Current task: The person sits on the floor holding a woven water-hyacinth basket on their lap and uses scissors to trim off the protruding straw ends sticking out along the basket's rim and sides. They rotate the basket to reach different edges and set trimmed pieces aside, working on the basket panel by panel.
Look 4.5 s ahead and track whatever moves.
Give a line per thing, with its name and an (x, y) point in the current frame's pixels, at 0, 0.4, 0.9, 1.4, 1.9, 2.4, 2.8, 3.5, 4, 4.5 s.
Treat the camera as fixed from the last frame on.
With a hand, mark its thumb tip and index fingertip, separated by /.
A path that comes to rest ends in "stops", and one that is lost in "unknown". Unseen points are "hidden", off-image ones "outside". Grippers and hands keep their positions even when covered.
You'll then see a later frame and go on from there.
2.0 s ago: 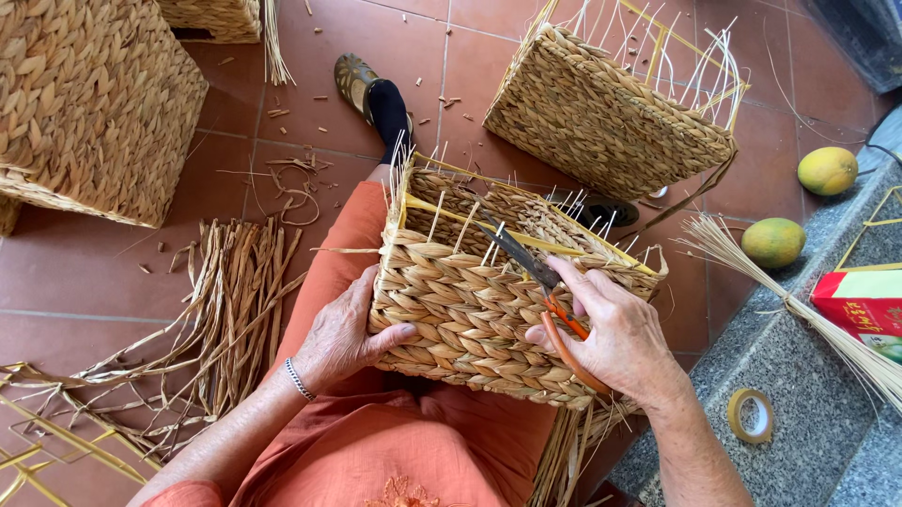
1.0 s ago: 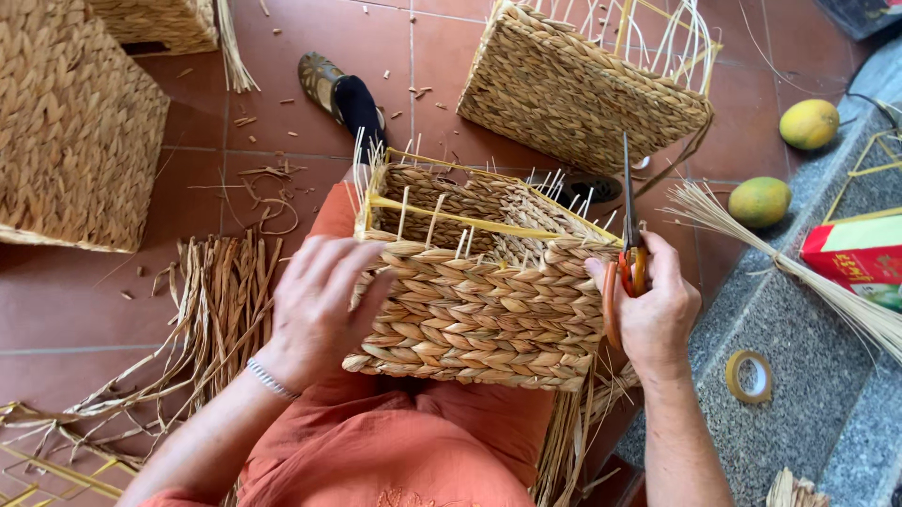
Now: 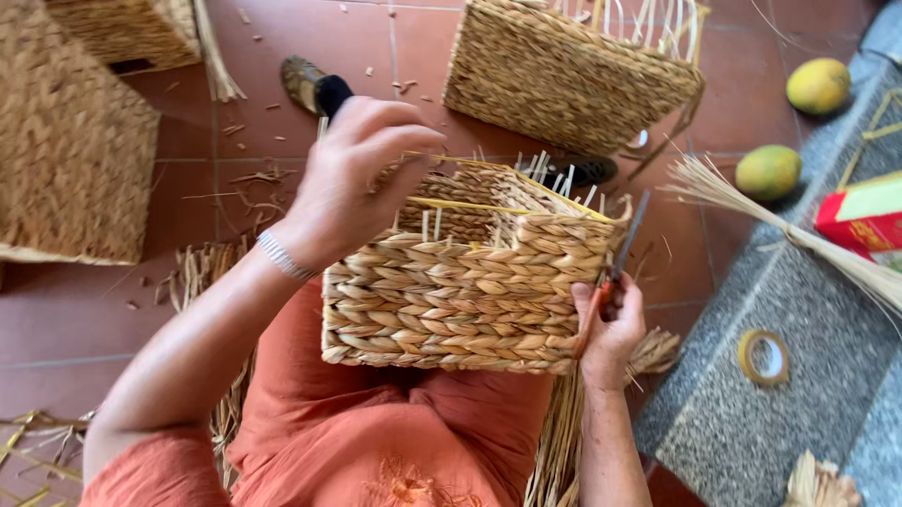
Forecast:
woven water-hyacinth basket with yellow frame: (465, 275) (449, 314) (452, 296) (344, 301) (388, 358) (390, 325) (382, 319) (380, 310) (383, 304) (375, 287)
orange-handled scissors: (609, 282) (602, 324) (623, 355) (484, 462) outside (476, 504) (461, 486) (465, 487) (461, 472) (480, 481)
left hand: (415, 165)/(424, 145) (317, 393)/(308, 336) (304, 360)/(284, 289) (328, 484)/(317, 420) outside/(365, 497) (425, 443)/(424, 434) (420, 450)/(421, 443) (433, 395)/(430, 387) (435, 400)/(429, 395) (340, 385)/(337, 384)
right hand: (578, 284)/(610, 271) (570, 325)/(606, 307) (596, 350)/(622, 339) (490, 448)/(485, 439) outside outside/(449, 506) (486, 486)/(432, 493) (497, 496)/(437, 481) (473, 480)/(434, 470) outside/(451, 458)

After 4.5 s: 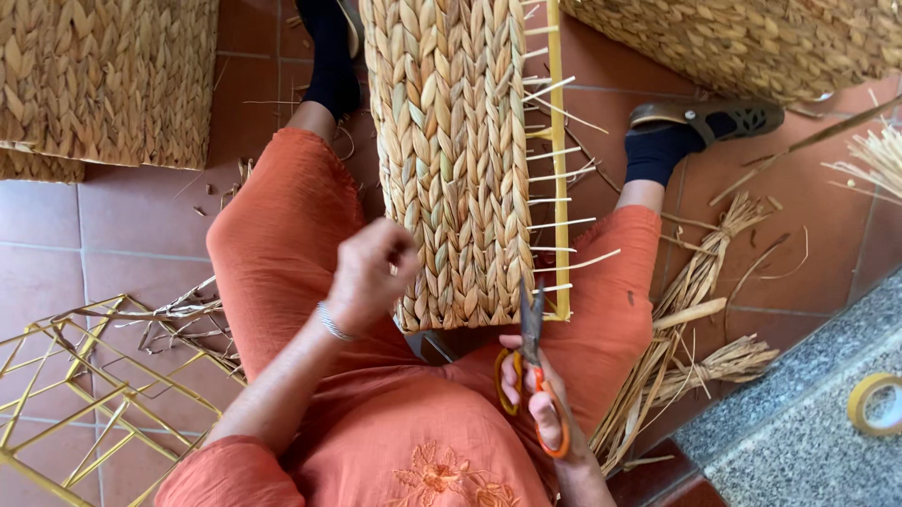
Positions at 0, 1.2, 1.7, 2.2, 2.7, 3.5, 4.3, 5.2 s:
woven water-hyacinth basket with yellow frame: (458, 155) (441, 93) (438, 92) (440, 90) (438, 89) (443, 97) (443, 89) (436, 73)
orange-handled scissors: (531, 363) (511, 114) (507, 116) (508, 110) (529, 114) (622, 41) outside outside
left hand: (409, 249)/(407, 246) (479, 29)/(469, 31) (476, 37)/(470, 39) (476, 36)/(469, 39) (385, 8)/(382, 9) (500, 47)/(508, 32) (482, 52)/(476, 35) outside
right hand: (545, 396)/(504, 340) (545, 86)/(480, 122) (524, 90)/(477, 125) (524, 87)/(478, 121) (541, 115)/(503, 120) (587, 65)/(608, 30) (571, 18)/outside (534, 11)/outside

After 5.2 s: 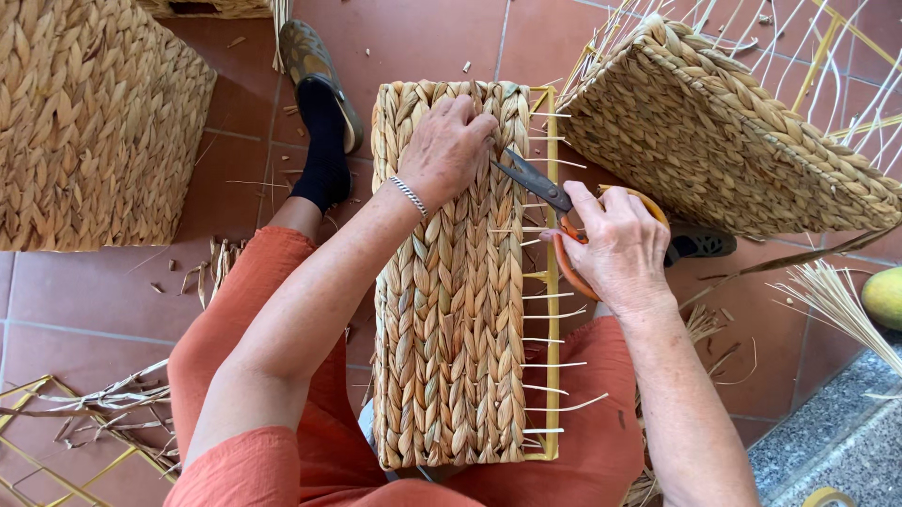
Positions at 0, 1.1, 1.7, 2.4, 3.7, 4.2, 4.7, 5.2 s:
woven water-hyacinth basket with yellow frame: (454, 275) (452, 265) (451, 256) (450, 253) (452, 249) (450, 249) (448, 249) (450, 258)
orange-handled scissors: (567, 207) (572, 163) (547, 142) (545, 145) (543, 135) (549, 135) (574, 180) (489, 196)
left hand: (486, 141)/(488, 127) (450, 63)/(457, 37) (482, 77)/(471, 83) (484, 72)/(471, 77) (490, 77)/(477, 78) (490, 83)/(478, 82) (472, 79)/(464, 83) (477, 92)/(477, 87)
right hand: (553, 234)/(569, 188) (560, 184)/(572, 139) (534, 169)/(557, 127) (527, 163)/(557, 131) (521, 152)/(552, 116) (537, 164)/(553, 110) (580, 174)/(542, 179) (523, 173)/(458, 194)

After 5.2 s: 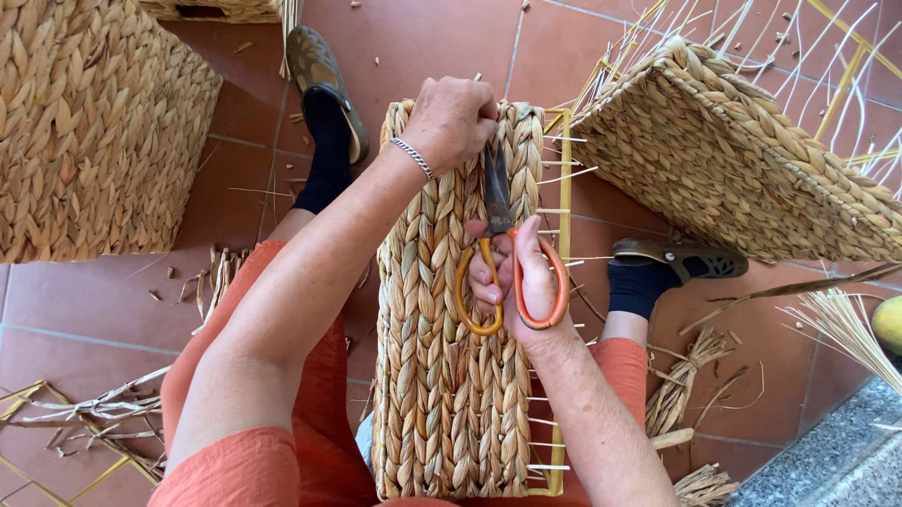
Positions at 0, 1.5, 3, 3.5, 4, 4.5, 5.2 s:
woven water-hyacinth basket with yellow frame: (458, 299) (456, 301) (453, 340) (451, 357) (448, 352) (452, 359) (451, 362)
orange-handled scissors: (502, 237) (498, 217) (532, 492) outside outside outside (498, 481)
left hand: (491, 122)/(491, 116) (480, 123)/(475, 121) (414, 395)/(452, 390) (440, 428)/(437, 423) (452, 414)/(448, 411) (369, 333)/(377, 326) (400, 392)/(406, 389)
right hand: (539, 216)/(469, 232) (516, 196)/(468, 214) outside/(542, 457) outside/(507, 479) outside/(506, 478) outside/(558, 477) (493, 505)/(491, 456)

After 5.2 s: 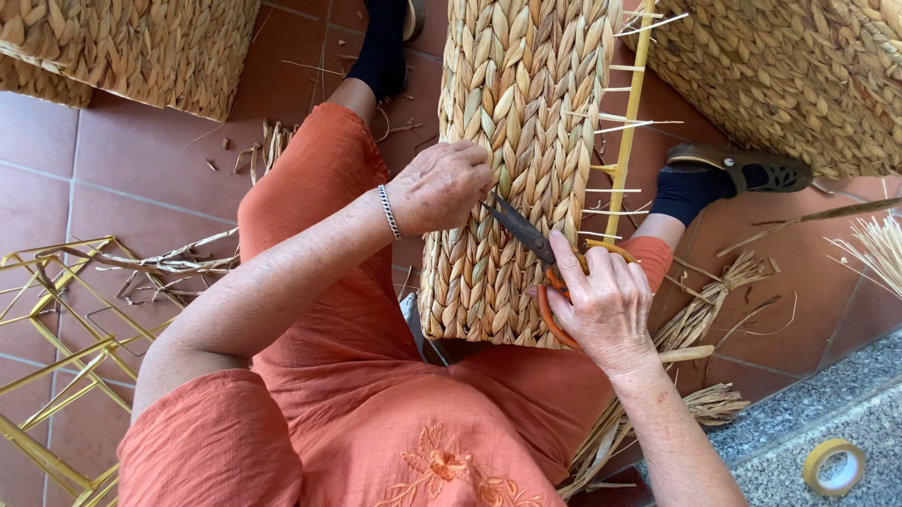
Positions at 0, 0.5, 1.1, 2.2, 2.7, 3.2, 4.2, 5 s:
woven water-hyacinth basket with yellow frame: (521, 162) (523, 164) (520, 155) (481, 108) (451, 106) (478, 114) (483, 121) (470, 152)
orange-handled scissors: (552, 261) (545, 252) (562, 276) (402, 258) (497, 171) (501, 145) (596, 135) (644, 121)
left hand: (470, 196)/(477, 191) (481, 195)/(488, 187) (404, 168)/(396, 161) (391, 204)/(395, 208) (356, 168)/(365, 151) (460, 45)/(464, 32) outside (438, 14)/(424, 22)
right hand: (544, 287)/(552, 232) (531, 271)/(543, 219) (529, 311)/(561, 243) (391, 245)/(393, 263) (463, 177)/(493, 152) (459, 179)/(513, 111) (557, 129)/(601, 98) (609, 131)/(634, 101)

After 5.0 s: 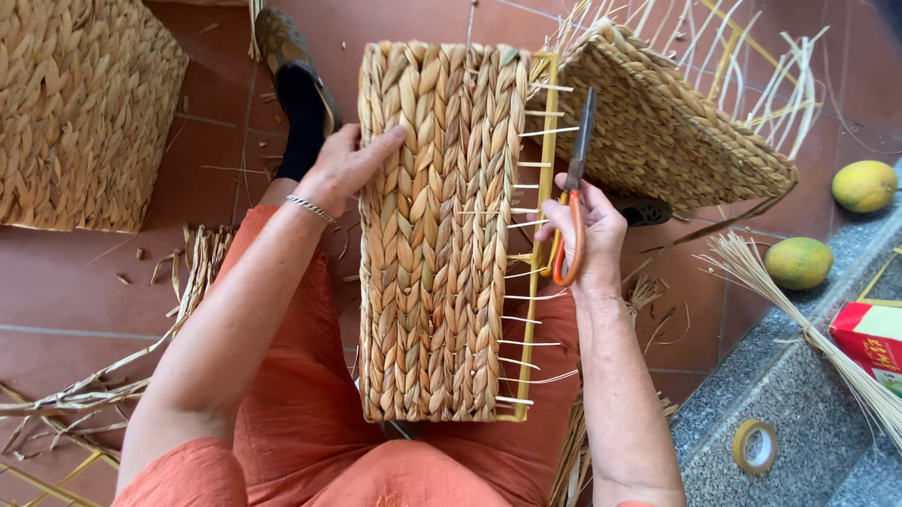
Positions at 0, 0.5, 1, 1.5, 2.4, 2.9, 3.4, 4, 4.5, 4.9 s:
woven water-hyacinth basket with yellow frame: (440, 232) (487, 156) (503, 216) (505, 237) (507, 279) (501, 310) (498, 290) (506, 313) (504, 323) (501, 326)
orange-handled scissors: (571, 194) (610, 267) (562, 365) (596, 376) (639, 461) (632, 471) (732, 499) (686, 392) (664, 346) (677, 339)
left hand: (403, 132)/(383, 135) (426, 236)/(387, 169) (434, 358)/(397, 299) (396, 381)/(400, 326) (515, 443)/(524, 384) (513, 484)/(522, 428) (512, 460)/(523, 403) (521, 482)/(534, 429) (524, 484)/(538, 433) (522, 487)/(532, 437)
right hand: (548, 205)/(560, 180) (586, 271)/(603, 231) (558, 357)/(556, 329) (591, 378)/(588, 357) (666, 467)/(603, 444) (647, 483)/(595, 458) outside/(693, 450) (655, 390)/(695, 365) (638, 343)/(667, 309) (649, 334)/(685, 298)

